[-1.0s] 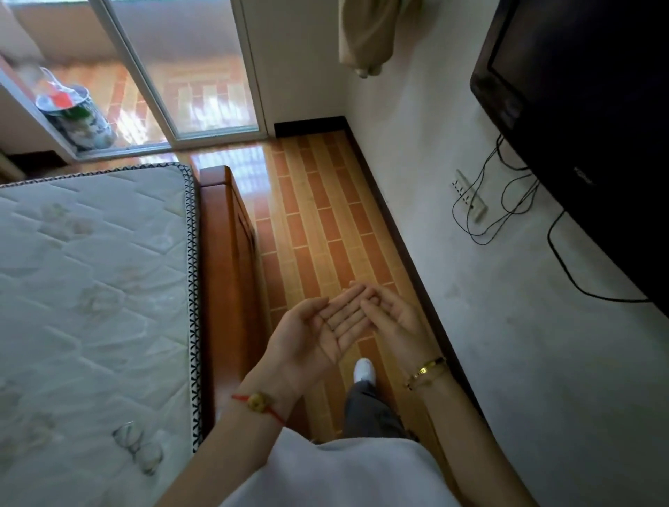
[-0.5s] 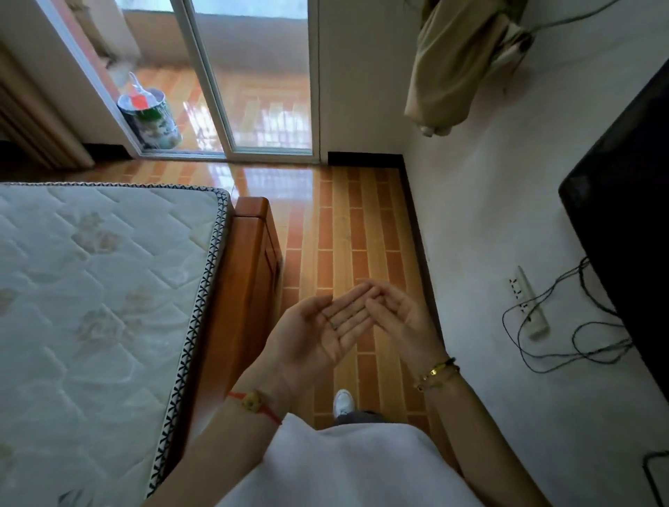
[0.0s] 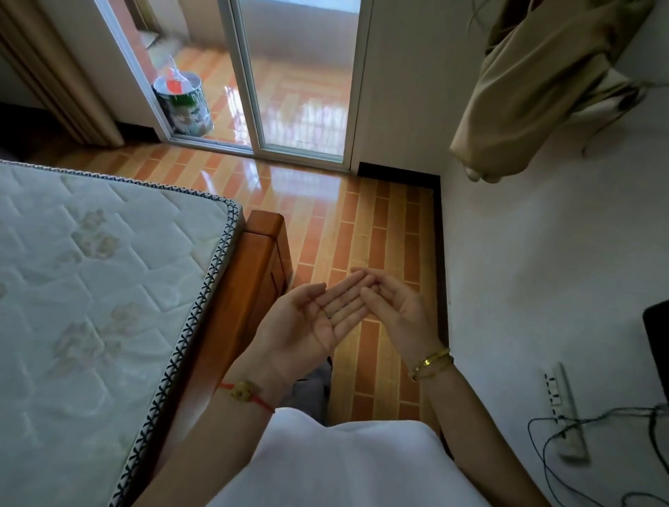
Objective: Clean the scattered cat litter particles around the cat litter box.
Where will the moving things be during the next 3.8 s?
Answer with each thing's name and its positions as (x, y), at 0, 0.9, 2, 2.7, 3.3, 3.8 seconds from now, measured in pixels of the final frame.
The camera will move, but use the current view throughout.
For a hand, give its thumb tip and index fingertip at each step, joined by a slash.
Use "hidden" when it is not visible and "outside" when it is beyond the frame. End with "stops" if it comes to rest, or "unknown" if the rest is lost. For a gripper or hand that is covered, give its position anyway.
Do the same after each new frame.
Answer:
small cat litter particles: (331, 314) (311, 93) (252, 12) outside outside outside
left hand: (330, 288)/(363, 284) (311, 80)/(331, 80) (246, 5)/outside outside outside outside
right hand: (361, 291)/(354, 271) (329, 86)/(323, 74) outside outside outside outside

